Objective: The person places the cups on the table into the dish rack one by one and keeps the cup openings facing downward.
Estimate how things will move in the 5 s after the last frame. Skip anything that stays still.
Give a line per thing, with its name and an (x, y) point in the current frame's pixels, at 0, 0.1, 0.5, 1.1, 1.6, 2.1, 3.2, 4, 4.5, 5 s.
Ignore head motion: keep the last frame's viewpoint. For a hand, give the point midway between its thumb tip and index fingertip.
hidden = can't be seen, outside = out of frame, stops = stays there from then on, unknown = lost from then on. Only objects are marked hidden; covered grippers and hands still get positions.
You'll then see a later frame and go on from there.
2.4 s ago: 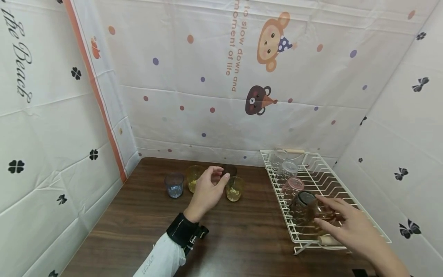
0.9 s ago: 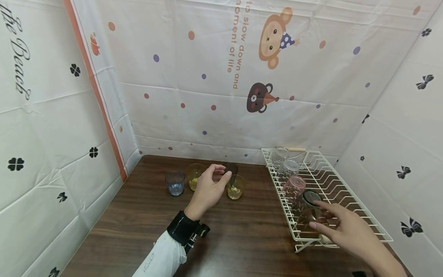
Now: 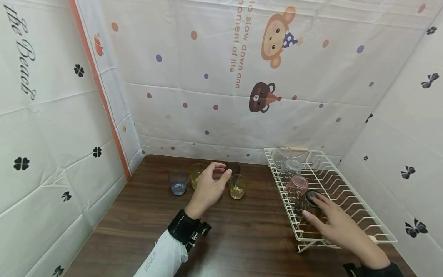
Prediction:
green glass: hidden hidden hidden hidden hidden hidden (216, 196) (218, 189) (223, 185) (226, 179)
left hand: (231, 170) (231, 170) (230, 169) (230, 169) (228, 170) (226, 180) (223, 188) (219, 180) (217, 178) (219, 174)
right hand: (310, 207) (310, 207) (308, 207) (306, 208) (307, 204) (286, 186) (259, 188) (261, 189) stops

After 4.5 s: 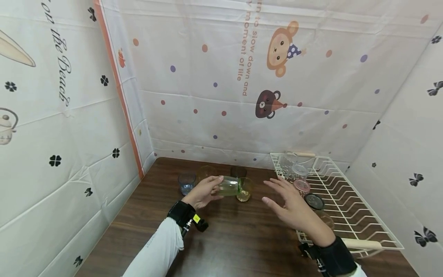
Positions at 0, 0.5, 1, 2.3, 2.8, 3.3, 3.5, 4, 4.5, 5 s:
green glass: (229, 186) (232, 181) (238, 179) (243, 179) (265, 167) (315, 154) (318, 159) (313, 168) (311, 164) (310, 162)
left hand: (224, 179) (226, 176) (232, 174) (235, 173) (236, 176) (239, 180) (241, 184) (240, 195) (237, 200) (234, 202)
right hand: (266, 192) (266, 191) (264, 186) (241, 174) (268, 163) (320, 149) (326, 154) (322, 166) stops

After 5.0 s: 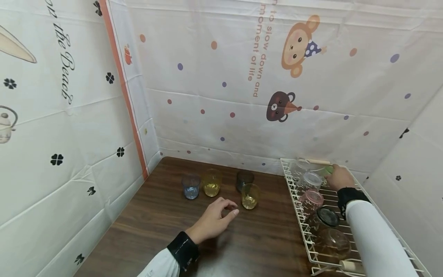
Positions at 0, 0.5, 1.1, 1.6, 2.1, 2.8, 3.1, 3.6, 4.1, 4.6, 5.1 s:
green glass: (325, 172) (325, 173) (334, 172) (335, 177) stops
yellow glass: (212, 183) (212, 183) (212, 183) (212, 183) (212, 183) hidden hidden hidden (216, 192) stops
left hand: (240, 211) (239, 212) (239, 214) (231, 198) (231, 192) (229, 186) (225, 181) (225, 180) (224, 180) (225, 184) (226, 184)
right hand: (336, 172) (336, 174) (346, 171) (330, 173) (317, 183) (306, 193) (289, 202) (269, 215) (267, 221) (268, 219) unknown

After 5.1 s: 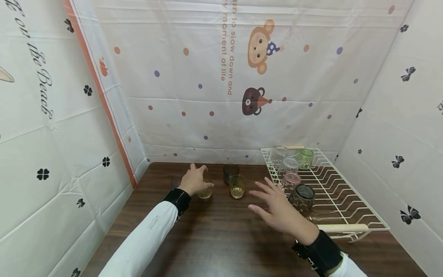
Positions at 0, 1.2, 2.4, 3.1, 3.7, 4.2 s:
yellow glass: (205, 188) (237, 187) (240, 185) (309, 155) (313, 167) (309, 168)
left hand: (212, 179) (229, 178) (232, 179) (227, 187) (223, 190) (218, 190)

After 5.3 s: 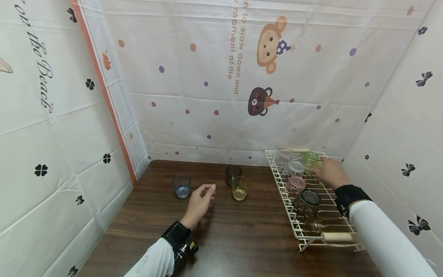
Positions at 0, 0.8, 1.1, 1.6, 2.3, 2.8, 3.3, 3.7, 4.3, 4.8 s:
amber glass mug: (313, 225) (313, 225) (313, 225) (315, 222) (318, 221) (325, 218) (319, 216) (317, 216) stops
left hand: (216, 188) (210, 185) (210, 187) (209, 187) (206, 185) (209, 184) (207, 183) (206, 185) (207, 185) (210, 186)
right hand: (321, 165) (326, 201) (323, 214) (316, 229) (318, 223) (326, 214) (327, 213) (326, 216) (329, 184) (312, 168)

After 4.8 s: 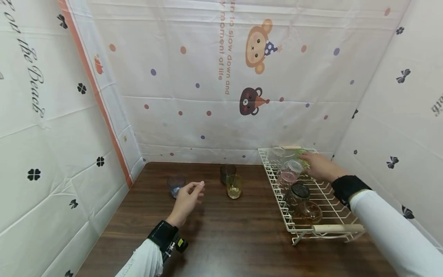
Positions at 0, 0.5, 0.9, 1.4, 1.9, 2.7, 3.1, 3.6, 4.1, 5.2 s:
smoky dark gray glass: (297, 195) (297, 195) (297, 195) (297, 195) (297, 195) (306, 199) (305, 197) (313, 193) (318, 184) (314, 182)
clear textured glass: (292, 168) (288, 165) (284, 163) (281, 164) stops
right hand: (303, 164) (297, 166) (292, 164) (287, 164) (291, 161) (308, 190) (308, 198) (315, 190) (325, 183) (321, 177)

